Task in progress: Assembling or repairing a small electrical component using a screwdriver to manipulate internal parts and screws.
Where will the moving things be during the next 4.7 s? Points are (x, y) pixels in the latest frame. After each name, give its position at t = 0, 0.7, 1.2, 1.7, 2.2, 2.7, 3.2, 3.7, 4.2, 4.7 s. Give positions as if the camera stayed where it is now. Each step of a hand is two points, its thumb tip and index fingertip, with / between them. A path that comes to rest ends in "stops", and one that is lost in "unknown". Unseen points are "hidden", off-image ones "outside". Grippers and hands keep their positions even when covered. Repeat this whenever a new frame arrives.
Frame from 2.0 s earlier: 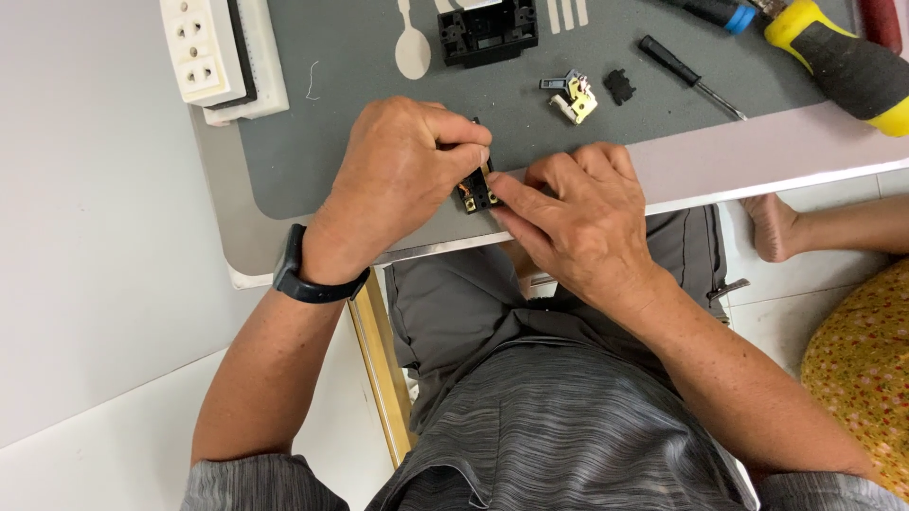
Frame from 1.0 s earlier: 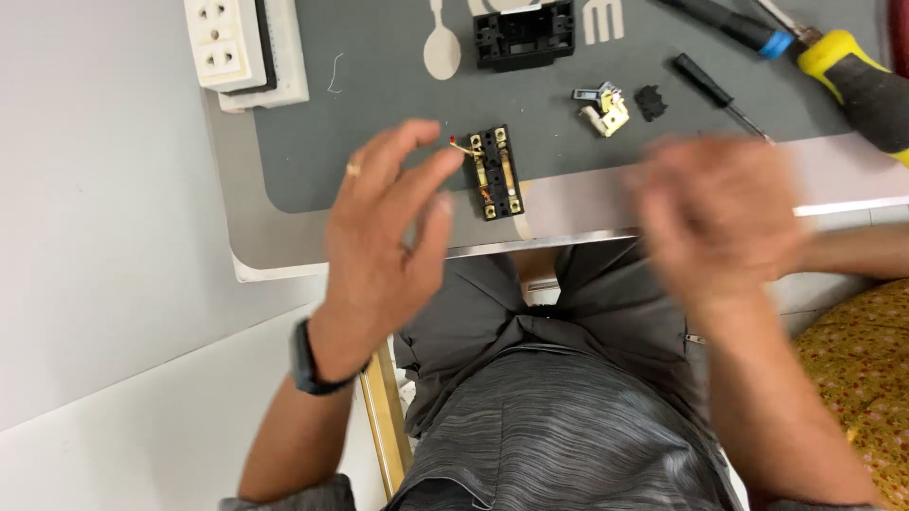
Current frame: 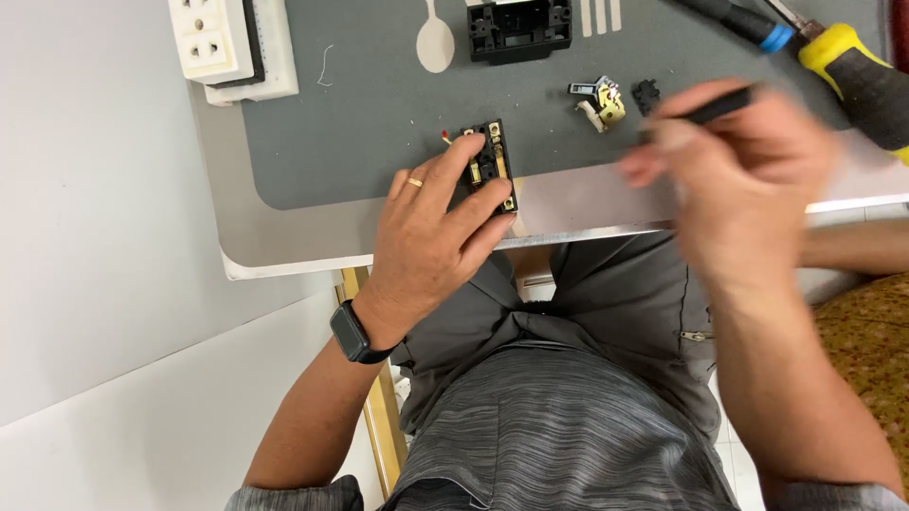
small black screwdriver: (682, 119) (562, 161) (581, 209) (527, 270) (525, 268) (525, 267) (528, 267) (528, 269) (532, 280) (527, 262)
left hand: (510, 214)/(506, 186) (505, 220)/(492, 157) (500, 219)/(506, 177) (501, 223)/(509, 180) (502, 224)/(511, 184) (501, 223)/(509, 180) (500, 226)/(507, 174) (492, 232)/(464, 158) (518, 213)/(459, 153) (483, 230)/(478, 174)
right hand: (666, 128)/(672, 113) (554, 174)/(556, 159) (568, 210)/(573, 194) (521, 275)/(528, 279) (518, 273)/(527, 276) (517, 272)/(524, 274) (520, 269)/(524, 273) (519, 268)/(527, 273) (522, 292)/(533, 289) (528, 277)/(530, 277)

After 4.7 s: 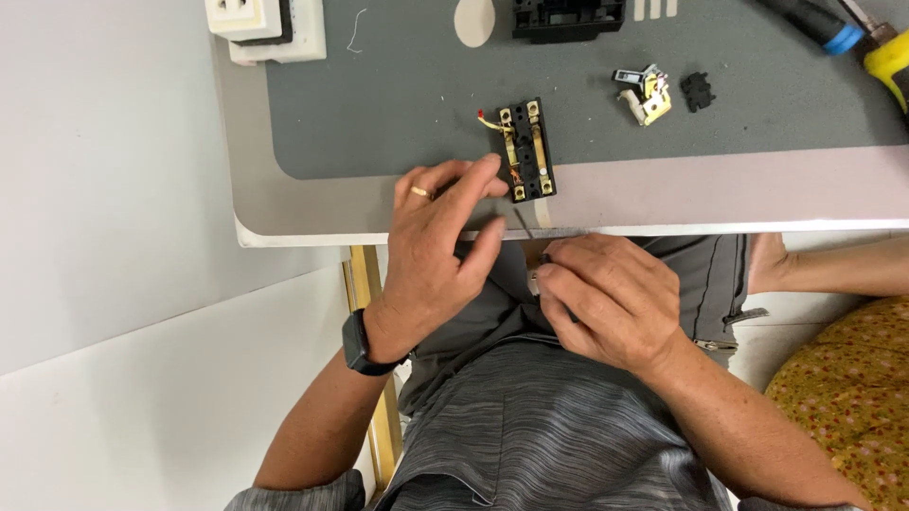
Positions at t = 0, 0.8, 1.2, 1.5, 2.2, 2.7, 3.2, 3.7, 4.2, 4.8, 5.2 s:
black circuit breaker base with brass contacts: (527, 150) (527, 150) (527, 150) (527, 150) (527, 150) (530, 157) (525, 152) (518, 161) (515, 170) stops
small black screwdriver: (541, 255) (548, 255) (550, 256) (550, 254) (550, 250) (571, 280) (696, 234) (643, 210) (599, 216) stops
left hand: (497, 217)/(498, 158) (484, 208)/(501, 157) (482, 205)/(497, 156) (486, 207)/(497, 156) (491, 194)/(496, 142) (477, 184)/(515, 157) (547, 195)/(503, 110) (479, 201)/(491, 121) (485, 199)/(487, 130) stops
right hand: (541, 271)/(544, 272) (542, 265)/(541, 261) (544, 265)/(543, 261) (544, 264)/(542, 260) (544, 264)/(544, 256) (566, 304)/(578, 292) (685, 251)/(699, 244) (637, 231)/(648, 203) (587, 227)/(598, 209) (588, 235)/(596, 217) (584, 226)/(593, 210)

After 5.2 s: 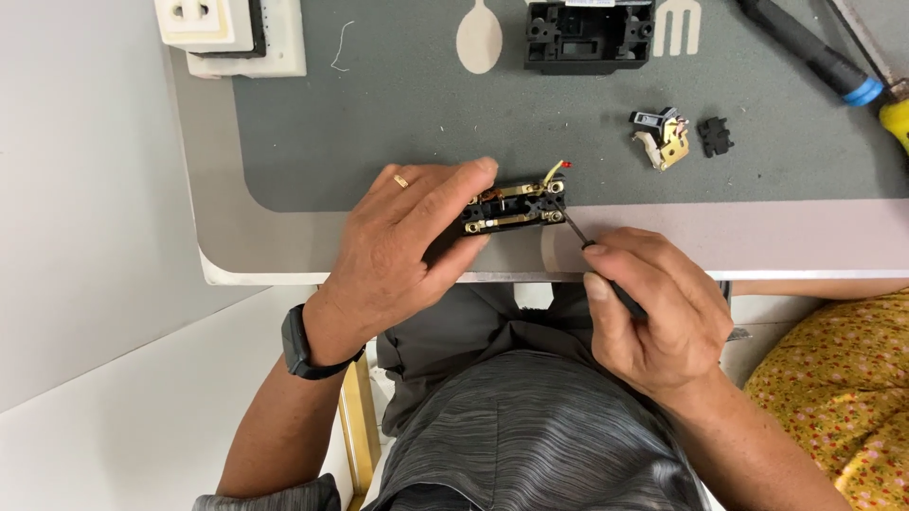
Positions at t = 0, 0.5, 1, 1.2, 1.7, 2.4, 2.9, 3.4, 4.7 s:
black circuit breaker base with brass contacts: (513, 204) (510, 208) (506, 209) (506, 211) (505, 221) (509, 218) (508, 219) (515, 231) (534, 248)
small black screwdriver: (599, 260) (672, 272) (609, 189) (603, 201) (605, 208) (625, 212) (626, 207) (599, 200) (647, 221)
left hand: (483, 232)/(488, 166) (481, 237)/(489, 169) (476, 238)/(483, 169) (481, 245)/(486, 172) (483, 251)/(495, 176) (483, 242)/(498, 185) (484, 247)/(495, 193) (498, 265)/(507, 196) (530, 222)/(545, 209)
right hand: (586, 268)/(597, 253) (678, 243)/(655, 250) (556, 200)/(551, 184) (557, 199)/(551, 186) (556, 218)/(547, 195) (571, 220)/(565, 196) (567, 220)/(566, 203) (559, 206)/(548, 185) (656, 223)/(656, 209)

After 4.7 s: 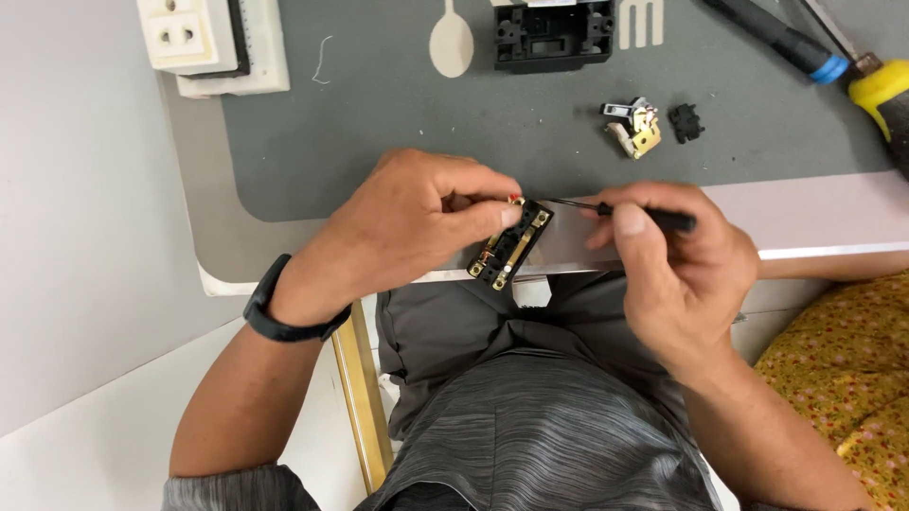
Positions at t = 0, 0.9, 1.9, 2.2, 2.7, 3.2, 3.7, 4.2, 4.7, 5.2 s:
black circuit breaker base with brass contacts: (511, 244) (472, 232) (481, 246) (477, 250) (476, 251) (475, 251) (477, 248) (479, 252) stops
small black screwdriver: (616, 212) (590, 282) (555, 285) (549, 290) (534, 275) (525, 272) (525, 270) (524, 267) (518, 262) (531, 263)
left hand: (503, 219)/(518, 207) (415, 230)/(487, 193) (446, 227)/(491, 233) (442, 226)/(488, 241) (439, 233)/(491, 232) (443, 236)/(480, 240) (434, 231)/(488, 230) (436, 240)/(481, 244) (478, 253)/(485, 246) (440, 255)/(491, 238)
right hand: (625, 213)/(623, 200) (590, 293)/(595, 265) (555, 300)/(546, 270) (543, 295)/(537, 273) (557, 284)/(551, 284) (551, 287)/(542, 286) (550, 279)/(555, 289) (552, 278)/(554, 291) (541, 279)/(537, 267) (553, 276)/(549, 273)

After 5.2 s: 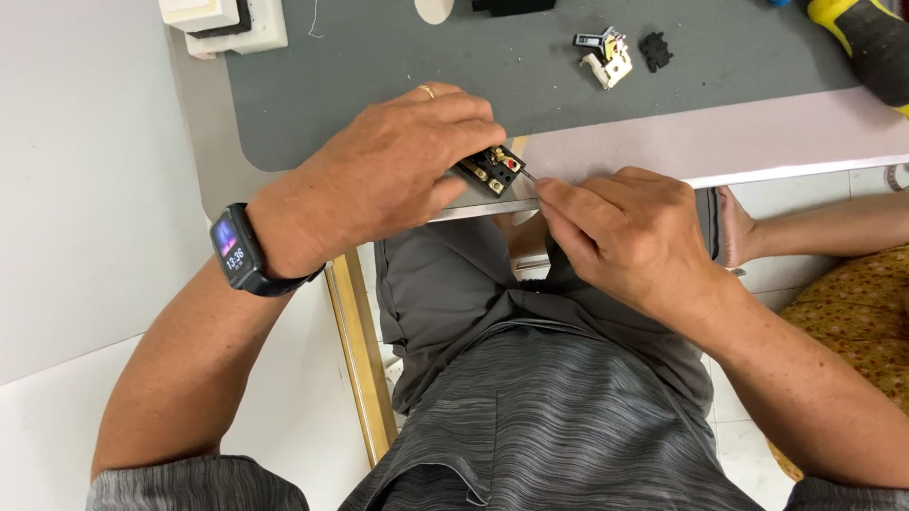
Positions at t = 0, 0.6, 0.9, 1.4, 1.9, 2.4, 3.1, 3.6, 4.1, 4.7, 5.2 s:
black circuit breaker base with brass contacts: (486, 165) (485, 170) (496, 171) (390, 166) (486, 166) (476, 181) (486, 167) (484, 164) (479, 156) (465, 149) (467, 155)
small black screwdriver: (533, 179) (537, 186) hidden hidden hidden (532, 189) (546, 187) (541, 186) (593, 136) (551, 152) (555, 144)
left hand: (443, 173)/(490, 148) (450, 164)/(486, 157) (452, 184)/(504, 143) (361, 191)/(397, 145) (453, 192)/(495, 117) (463, 197)/(475, 131) (455, 188)/(473, 160) (443, 178)/(483, 128) (455, 189)/(491, 104) (442, 179)/(485, 91) (443, 177)/(487, 95)
right hand: (555, 193)/(550, 185) (561, 199)/(560, 193) (559, 189)/(557, 197) (512, 212)/(505, 185) (551, 210)/(545, 188) (563, 192)/(554, 196) (573, 207)/(562, 187) (564, 203)/(558, 193) (579, 161)/(554, 126) (526, 148)/(507, 121) (540, 146)/(521, 127)

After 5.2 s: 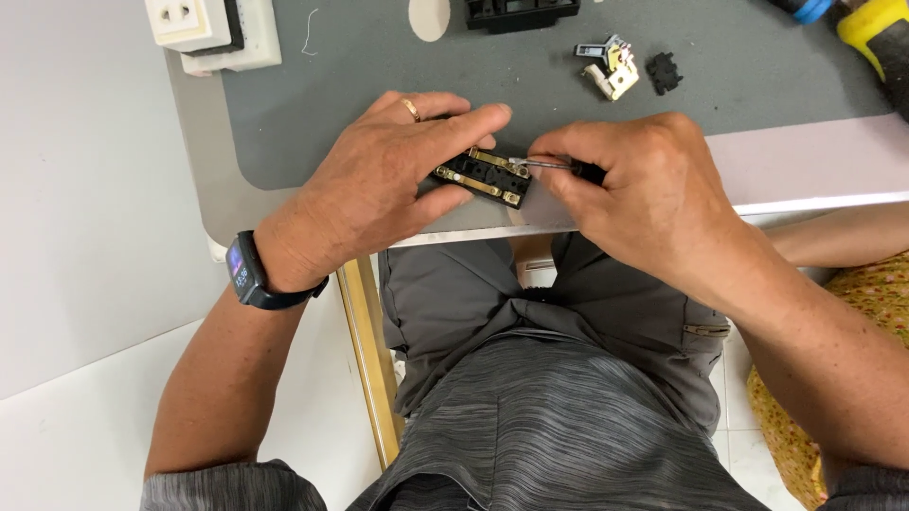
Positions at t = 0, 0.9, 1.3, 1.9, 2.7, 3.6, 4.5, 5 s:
black circuit breaker base with brass contacts: (483, 175) (495, 178) (500, 177) (502, 183) (509, 176) (510, 180) stops
small black screwdriver: (572, 166) (585, 178) (579, 193) (581, 187) (575, 209) (590, 192) (587, 214) (586, 215)
left hand: (458, 195)/(504, 117) (460, 194)/(494, 161) (463, 188)/(491, 161) (458, 189)/(488, 161) (470, 179)/(483, 163) (472, 175)/(492, 164) (476, 179)/(496, 174) (472, 177)/(493, 174)
right hand: (557, 168)/(538, 149) (555, 184)/(543, 166) (565, 195)/(543, 160) (571, 168)/(559, 160) (558, 193)/(551, 183) (568, 187)/(553, 174) (573, 209)/(559, 202) (571, 205)/(558, 200)

